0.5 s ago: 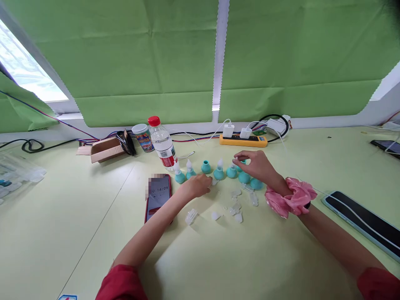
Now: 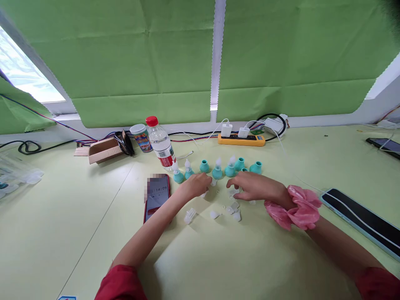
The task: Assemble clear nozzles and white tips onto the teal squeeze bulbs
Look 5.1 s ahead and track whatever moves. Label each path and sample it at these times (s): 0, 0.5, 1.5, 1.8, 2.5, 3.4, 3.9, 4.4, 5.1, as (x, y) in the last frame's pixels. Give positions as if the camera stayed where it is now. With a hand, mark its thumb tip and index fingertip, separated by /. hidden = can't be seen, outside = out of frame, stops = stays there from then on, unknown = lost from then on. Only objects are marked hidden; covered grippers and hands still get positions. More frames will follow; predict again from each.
clear plastic nozzle: (234, 192) (224, 186) (221, 173) (221, 170) (221, 170) (221, 168) (221, 171) (229, 159) (232, 156)
left hand: (206, 188)/(208, 186) (215, 193)/(216, 196) (214, 176)/(216, 174) (214, 176)/(216, 174) (220, 172)/(219, 172) (211, 165)/(218, 163) (224, 175)/(222, 181) (222, 165)/(221, 150) (207, 173)/(211, 158)
right hand: (233, 194)/(227, 189) (227, 193)/(225, 191) (220, 179)/(218, 170) (220, 177)/(219, 167) (222, 173)/(220, 168) (223, 172)/(222, 165) (222, 179)/(222, 167) (230, 166)/(233, 155) (236, 158)/(243, 158)

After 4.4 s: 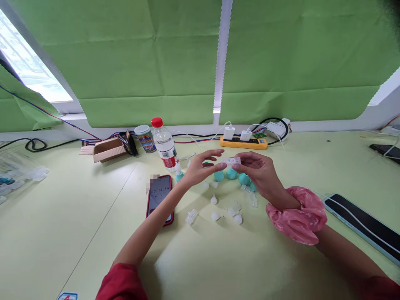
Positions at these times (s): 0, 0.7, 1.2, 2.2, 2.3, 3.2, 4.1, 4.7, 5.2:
teal squeeze bulb: hidden (206, 166) (211, 170) (216, 174) (216, 174) (217, 177) (219, 174) (205, 162) (214, 175)
clear plastic nozzle: (233, 161) (237, 158) (236, 160) (235, 166) (233, 167) (231, 172) (228, 168) (209, 155) (220, 170)
white cone tip: (214, 200) (214, 200) (214, 200) (214, 200) (214, 200) (214, 200) (214, 200) (219, 196) (222, 192)
left hand: (226, 167)/(225, 152) (210, 174)/(214, 160) (210, 174)/(215, 162) (230, 183)/(224, 184) (230, 184)/(223, 184) (226, 180)/(218, 184) (235, 175)/(220, 178) (213, 164)/(213, 159) (228, 173)/(220, 175)
right hand: (233, 167)/(236, 157) (239, 160)/(247, 161) (238, 161)/(245, 161) (236, 167)/(240, 164) (234, 171)/(238, 165) (232, 175)/(231, 170) (231, 171)/(229, 166) (213, 201)/(209, 196) (226, 196)/(221, 197)

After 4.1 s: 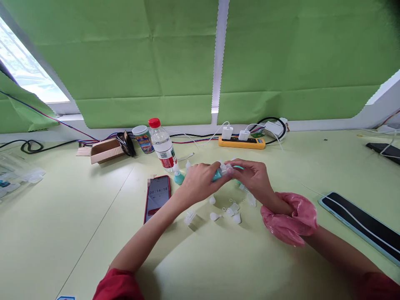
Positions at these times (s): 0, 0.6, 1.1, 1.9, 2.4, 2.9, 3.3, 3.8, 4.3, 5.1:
teal squeeze bulb: (216, 175) (201, 163) (210, 176) hidden hidden hidden hidden (204, 173) hidden hidden
clear plastic nozzle: (225, 168) (206, 155) (217, 171) (221, 179) (223, 179) hidden hidden hidden hidden hidden
white cone tip: (212, 200) (216, 196) (220, 193) (229, 176) (228, 178) (227, 179) (225, 178) (205, 159) (207, 164) (202, 163)
white cone tip: (236, 218) (236, 218) (236, 218) (236, 218) (236, 218) (236, 218) (236, 218) (236, 218) (236, 218) (237, 207)
left hand: (231, 175)/(217, 178) (209, 165)/(210, 160) (225, 173)/(218, 176) (223, 183)/(218, 183) (219, 181)/(214, 182) (214, 179)/(213, 182) (222, 181)/(219, 187) (215, 162)/(210, 166) (211, 166)/(206, 164) (207, 162)/(207, 161)
right hand: (227, 172)/(225, 166) (211, 202)/(207, 196) (223, 196)/(219, 197) (234, 184)/(238, 177) (231, 186)/(236, 181) (226, 185)/(240, 183) (224, 183)/(238, 181) (223, 175)/(225, 168) (208, 209)/(202, 198) (216, 209)/(210, 209)

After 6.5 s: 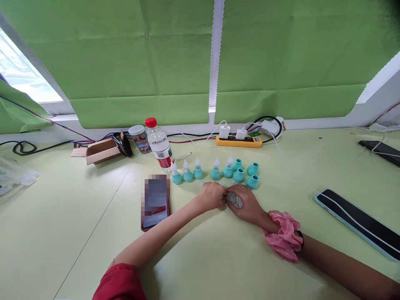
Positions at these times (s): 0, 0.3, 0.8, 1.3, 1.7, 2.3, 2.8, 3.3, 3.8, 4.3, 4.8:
clear plastic nozzle: (232, 197) (232, 198) (232, 198) (235, 183) (231, 182) (230, 184) (231, 183) (230, 183) (231, 185) (228, 183) (227, 183)
left hand: (223, 199)/(223, 199) (223, 195)/(223, 195) (223, 177)/(221, 182) (226, 180)/(224, 186) (224, 177)/(224, 184) (224, 180)/(225, 188) (225, 180)/(228, 185) (224, 186)/(225, 185) (223, 186)/(226, 192) (235, 192)/(234, 185) (233, 192)/(232, 186)
right hand: (230, 200)/(226, 194) (230, 203)/(226, 191) (228, 199)/(226, 194) (235, 186)/(235, 179) (230, 189)/(230, 180) (228, 189)/(227, 178) (229, 187)/(228, 180) (228, 187)/(228, 179) (229, 188)/(228, 179) (231, 191)/(231, 181) (234, 189)/(234, 186)

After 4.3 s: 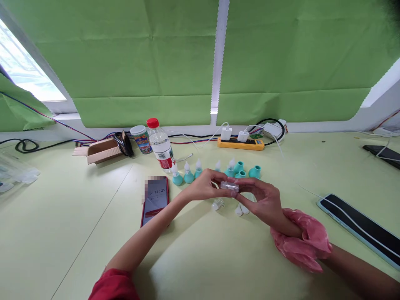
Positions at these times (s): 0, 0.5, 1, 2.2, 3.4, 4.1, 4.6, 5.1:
clear plastic nozzle: (217, 204) (217, 204) (217, 204) (215, 201) hidden (257, 251) (255, 251) (257, 239)
left hand: (237, 197)/(236, 189) (236, 196)/(234, 190) (234, 200)/(236, 189) (221, 185)/(223, 187) (238, 224)/(237, 224) (231, 228)/(230, 216) (239, 235)/(245, 228) (243, 229)/(247, 221)
right hand: (234, 195)/(234, 185) (237, 194)/(236, 190) (236, 195)/(237, 191) (224, 200)/(222, 203) unknown

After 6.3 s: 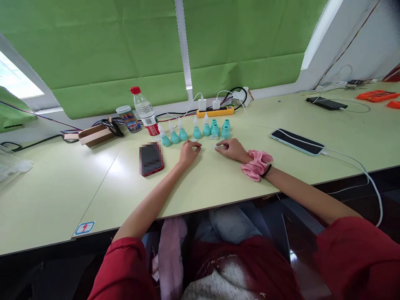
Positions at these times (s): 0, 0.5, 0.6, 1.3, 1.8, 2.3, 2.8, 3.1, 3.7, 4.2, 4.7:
clear plastic nozzle: (218, 148) (213, 139) (212, 140) (212, 145) (193, 153) (195, 146) stops
left hand: (199, 148)/(202, 146) (193, 145)/(197, 143) (187, 142)/(191, 141) (199, 150)/(202, 149) (189, 146)/(190, 145) (193, 146)/(195, 142) (195, 146)/(196, 144) (194, 145)/(197, 143) (193, 149)/(197, 145) (196, 147)/(198, 144) (198, 149)/(199, 149)
right hand: (217, 149)/(217, 147) (213, 140)/(210, 136) (212, 141)/(209, 136) (211, 142)/(212, 140) (197, 155)/(193, 153) (197, 149)/(194, 148) stops

